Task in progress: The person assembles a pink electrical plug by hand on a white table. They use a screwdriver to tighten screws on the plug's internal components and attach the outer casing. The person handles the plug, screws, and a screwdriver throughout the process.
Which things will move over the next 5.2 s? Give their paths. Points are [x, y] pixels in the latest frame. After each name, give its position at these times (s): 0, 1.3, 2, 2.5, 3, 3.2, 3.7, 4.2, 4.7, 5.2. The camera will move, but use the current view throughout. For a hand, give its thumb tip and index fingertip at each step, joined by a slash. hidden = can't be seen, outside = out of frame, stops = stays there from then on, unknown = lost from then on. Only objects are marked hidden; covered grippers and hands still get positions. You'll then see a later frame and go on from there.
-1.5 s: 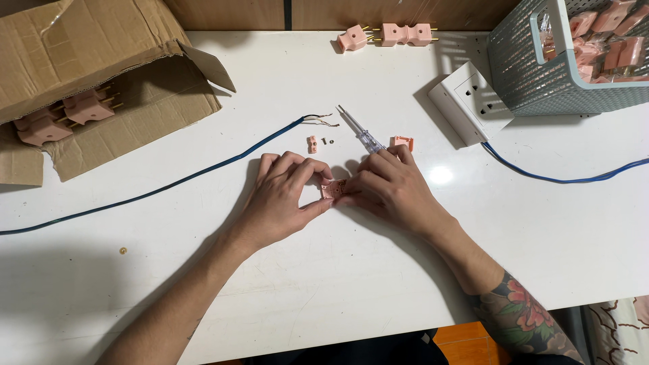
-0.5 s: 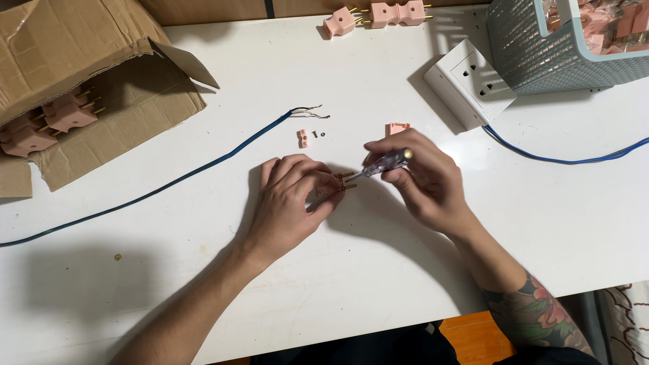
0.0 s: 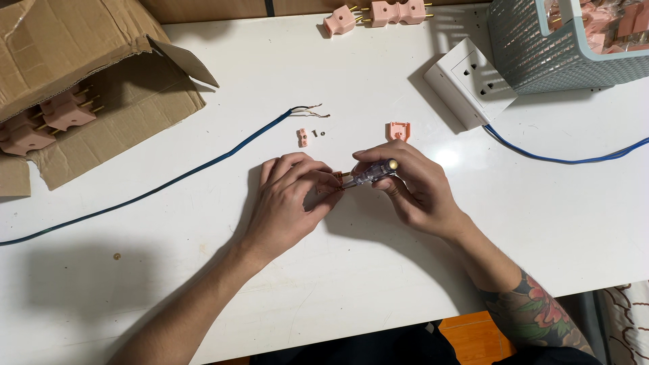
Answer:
clear-handled screwdriver: [369, 174] [355, 185] [355, 185] [354, 182] [380, 180] [400, 157] [432, 141] [425, 147] [403, 162] [380, 173]
small pink cord clamp: [302, 138] [302, 138] [302, 138] [302, 138] [302, 138] [302, 138] [321, 152] hidden hidden hidden
left hand: [340, 193]/[334, 188] [338, 193]/[329, 168] [337, 196]/[328, 167] [338, 194]/[329, 167] [336, 196]/[328, 169] [322, 177]/[310, 148] [330, 165]/[314, 141] [344, 193]/[335, 167] stops
right hand: [374, 179]/[359, 155] [358, 194]/[350, 178] [352, 197]/[350, 177] [357, 191]/[349, 168] [356, 174]/[352, 165] [393, 153]/[378, 137] [414, 152]/[412, 114] [407, 157]/[403, 124] [416, 168]/[396, 153] [379, 181]/[379, 165]

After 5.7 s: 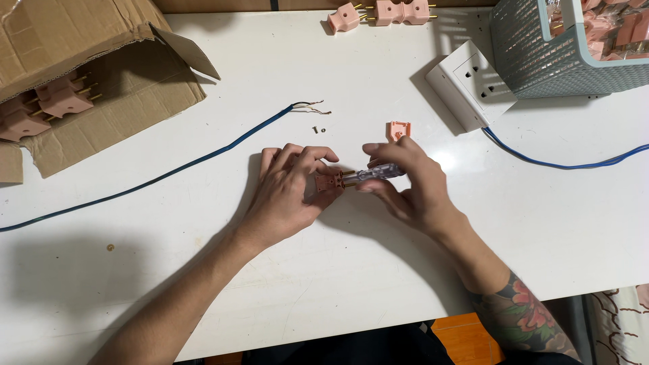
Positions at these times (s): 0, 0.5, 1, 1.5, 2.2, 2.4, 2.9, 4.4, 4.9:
clear-handled screwdriver: [371, 174] [352, 176] [353, 170] [356, 176] [354, 182] [350, 182] [352, 181] [367, 124] [367, 124]
left hand: [339, 191]/[335, 164] [339, 190]/[331, 163] [341, 191]/[336, 161] [338, 194]/[336, 162] [339, 195]/[336, 163] [338, 194]/[335, 165] [339, 194]/[336, 165] [337, 198]/[331, 147] [338, 186]/[331, 143]
right hand: [364, 185]/[369, 149] [355, 189]/[337, 158] [358, 168]/[348, 151] [357, 191]/[357, 163] [363, 188]/[348, 167] [354, 185]/[350, 174] [355, 186]/[353, 171] [410, 117]/[429, 101] [374, 145]/[384, 126]

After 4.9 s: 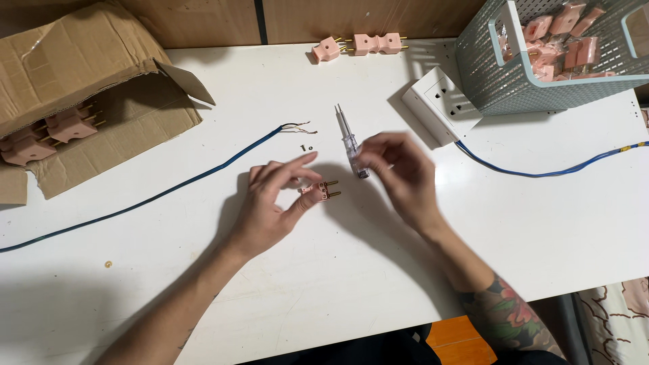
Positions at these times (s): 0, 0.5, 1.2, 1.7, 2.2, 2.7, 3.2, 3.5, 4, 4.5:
pink plug base with brass pins: [316, 192] [298, 194] [315, 195] [314, 191] [281, 155] [280, 152] [290, 168] [294, 167] [281, 151] [271, 138]
pink plug cover: [377, 155] [316, 185] [314, 190] [313, 187] [281, 152] [278, 149] [289, 165] [293, 164] [280, 147] [269, 135]
left hand: [324, 196]/[317, 158] [317, 190]/[319, 164] [307, 207]/[306, 159] [312, 198]/[304, 185] [268, 154]/[262, 166] [262, 149]/[264, 161] [286, 165]/[283, 177] [285, 166]/[286, 177] [274, 156]/[274, 158] [270, 151]/[264, 135]
right hand: [355, 158]/[362, 141] [322, 203]/[323, 188] [326, 202]/[316, 183] [324, 196]/[319, 182] [316, 149]/[317, 145] [315, 151]/[316, 146] [300, 159]/[302, 157] [298, 164]/[303, 151] [313, 149]/[308, 147] [306, 155]/[306, 150]

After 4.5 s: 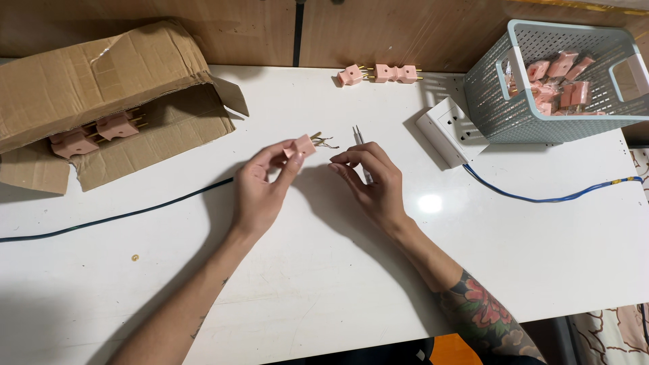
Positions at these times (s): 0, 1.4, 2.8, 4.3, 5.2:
pink plug base with brass pins: [302, 148] [321, 160] [323, 163] [327, 168] [332, 168]
pink plug cover: [301, 145] [319, 157] [322, 161] [326, 165] [330, 165]
left hand: [301, 159]/[295, 145] [324, 168]/[323, 162] [324, 168]/[326, 163] [332, 179]/[332, 172] [330, 176]/[332, 169]
right hand: [332, 165]/[333, 161] [328, 167]/[332, 164] [341, 169]/[339, 165] [332, 173]/[343, 169] [337, 176]/[359, 146]

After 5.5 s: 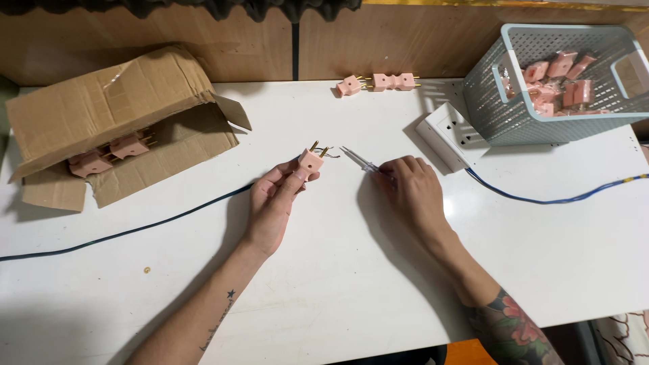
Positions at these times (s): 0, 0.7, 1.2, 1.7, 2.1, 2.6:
clear-handled screwdriver: [367, 165] [356, 174] [365, 175] [368, 176] [369, 175] [370, 181]
left hand: [304, 171]/[308, 162] [303, 171]/[306, 162] [305, 171]/[306, 164] [304, 172]/[305, 163] [305, 172]/[305, 165] [308, 182]/[299, 176]
right hand: [377, 177]/[385, 171] [362, 193]/[353, 191] [363, 196]/[350, 196] [359, 200]/[348, 195] [359, 200]/[349, 195] [354, 199]/[356, 202]

